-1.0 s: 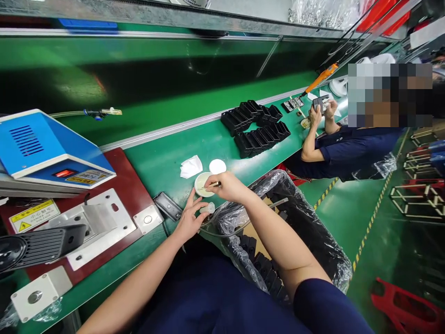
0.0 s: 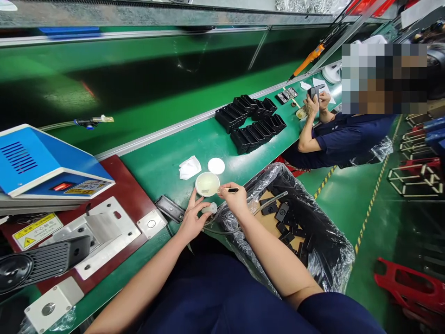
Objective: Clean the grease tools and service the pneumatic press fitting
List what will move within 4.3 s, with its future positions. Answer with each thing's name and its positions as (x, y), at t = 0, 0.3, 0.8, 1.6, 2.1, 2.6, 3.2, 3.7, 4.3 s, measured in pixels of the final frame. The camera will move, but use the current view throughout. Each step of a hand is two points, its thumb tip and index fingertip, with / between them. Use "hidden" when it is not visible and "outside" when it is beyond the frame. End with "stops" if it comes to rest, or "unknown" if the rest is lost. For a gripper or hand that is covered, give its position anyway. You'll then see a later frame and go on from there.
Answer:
wooden-handled metal spatula: (222, 190) (223, 191) (226, 188) (224, 189) (237, 196) (249, 214) (233, 213) (231, 226) (236, 209)
small translucent plastic container: (212, 208) (212, 207) (212, 206) (212, 206) (201, 202) (203, 204) (205, 208) (209, 207) (206, 204)
left hand: (209, 212)/(211, 207) (210, 212)/(211, 207) (211, 211)/(212, 206) (212, 211)/(212, 206) (201, 206)/(201, 201) (201, 209)/(201, 202) (202, 213)/(204, 205) (202, 212)/(208, 205) (202, 208)/(205, 201)
right hand: (220, 187)/(220, 189) (220, 187)/(222, 190) (227, 186)/(226, 188) (226, 186)/(227, 188) (248, 196)/(248, 196) (264, 214)/(263, 210) (230, 218)/(232, 214) (230, 235)/(224, 236) (243, 208)/(247, 206)

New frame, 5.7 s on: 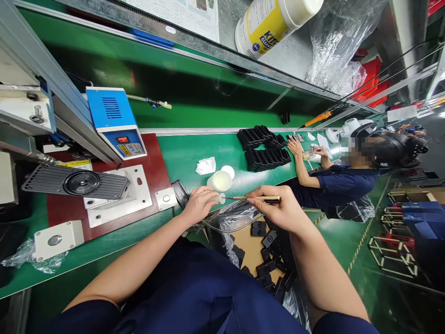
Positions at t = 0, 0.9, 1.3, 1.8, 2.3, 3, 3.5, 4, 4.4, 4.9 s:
wooden-handled metal spatula: (250, 198) (250, 203) (251, 201) (243, 212) (252, 204) (261, 209) (259, 208) (263, 203) (255, 201) (253, 212)
small translucent plastic container: (220, 199) (224, 202) (222, 204) (223, 208) (222, 204) (221, 201) (220, 198) (224, 200) (224, 202) (227, 204)
left hand: (216, 201)/(220, 196) (218, 204)/(223, 199) (216, 205)/(222, 201) (215, 209)/(225, 205) (216, 206)/(223, 202) (216, 206)/(219, 200) (217, 204)/(218, 197) (220, 205)/(222, 198) (219, 203)/(220, 197) (222, 204)/(224, 190)
right hand: (249, 200)/(247, 203) (253, 205)/(251, 207) (256, 196)/(257, 197) (243, 217)/(238, 219) (255, 207)/(251, 207) (267, 212)/(265, 211) (267, 213)/(265, 209) (270, 203)/(270, 200) (262, 201)/(261, 199) (253, 218)/(246, 215)

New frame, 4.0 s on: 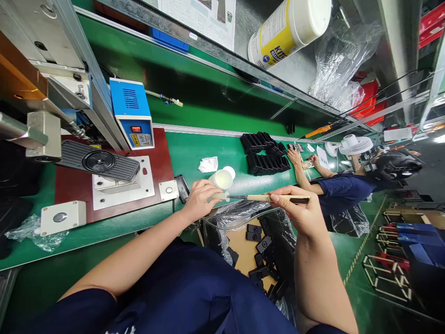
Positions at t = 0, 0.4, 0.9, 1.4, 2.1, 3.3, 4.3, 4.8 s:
wooden-handled metal spatula: (263, 198) (256, 196) (253, 205) (262, 201) (264, 197) (278, 198) (260, 197) (255, 196)
small translucent plastic container: (225, 196) (224, 197) (228, 198) (229, 197) (230, 198) (234, 199) (229, 199) (229, 198)
left hand: (221, 199)/(223, 194) (220, 198)/(221, 192) (223, 199)/(226, 184) (224, 199)/(226, 184) (225, 201)/(228, 186) (230, 202)/(230, 197) (227, 199)/(227, 195) (226, 199)/(226, 194)
right hand: (270, 197)/(270, 195) (262, 196)/(261, 195) (253, 210)/(247, 207) (264, 203)/(262, 202) (265, 196)/(267, 195) (276, 193)/(276, 199) (261, 196)/(259, 199) (259, 197)/(257, 200)

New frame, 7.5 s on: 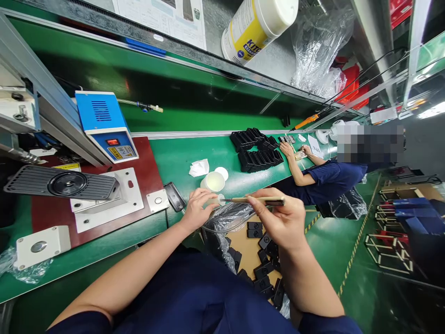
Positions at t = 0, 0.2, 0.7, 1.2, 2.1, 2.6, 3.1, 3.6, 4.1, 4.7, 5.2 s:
wooden-handled metal spatula: (247, 199) (242, 199) (247, 199) (249, 197) (253, 194) (273, 196) (295, 199) (237, 177) (221, 176) (227, 183) (230, 188)
small translucent plastic container: (220, 199) (219, 200) (218, 199) (220, 201) hidden hidden (206, 193) (207, 200) (210, 200) stops
right hand: (251, 200)/(248, 201) (249, 199)/(247, 201) (256, 200)/(255, 201) (249, 194)/(249, 198) (241, 196)/(250, 198) unknown

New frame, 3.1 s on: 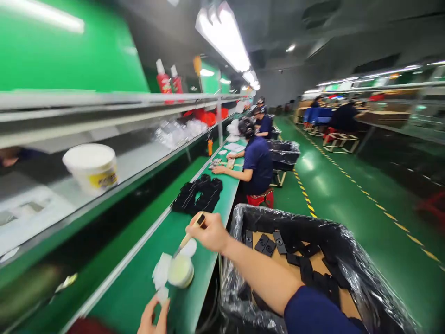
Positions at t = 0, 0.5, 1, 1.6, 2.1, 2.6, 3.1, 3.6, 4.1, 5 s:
wooden-handled metal spatula: (188, 237) (174, 248) (167, 261) (181, 257) (187, 257) (187, 250) (181, 252) (176, 257) (162, 263) (149, 280)
small translucent plastic container: (163, 295) (178, 294) (183, 287) (183, 288) (183, 288) (177, 293) (169, 285) (168, 288) (170, 287) (173, 291)
left hand: (167, 289)/(164, 282) (180, 297)/(180, 295) (184, 290)/(185, 285) (183, 289)/(184, 286) (184, 290)/(184, 287) (178, 294)/(177, 292) (169, 289)/(168, 284) (168, 295)/(165, 289) (170, 296)/(167, 288) (171, 299)/(171, 289)
right hand: (186, 229)/(191, 229) (173, 245)/(176, 246) (165, 267)/(164, 268) (179, 255)/(182, 257) (185, 252)/(190, 254) (191, 244)/(196, 245) (186, 241)/(191, 240) (177, 245)/(183, 244) (159, 256)/(167, 253) (147, 273)/(159, 270)

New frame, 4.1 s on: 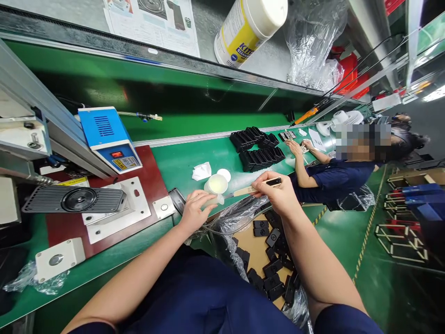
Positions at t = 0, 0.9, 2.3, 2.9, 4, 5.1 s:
wooden-handled metal spatula: (248, 189) (250, 199) (239, 201) (243, 202) (242, 204) (273, 189)
right hand: (251, 183)/(255, 186) (258, 195)/(263, 201) (240, 202)/(242, 206) (243, 199)/(246, 204) (244, 201)/(246, 207) (284, 187)/(285, 189)

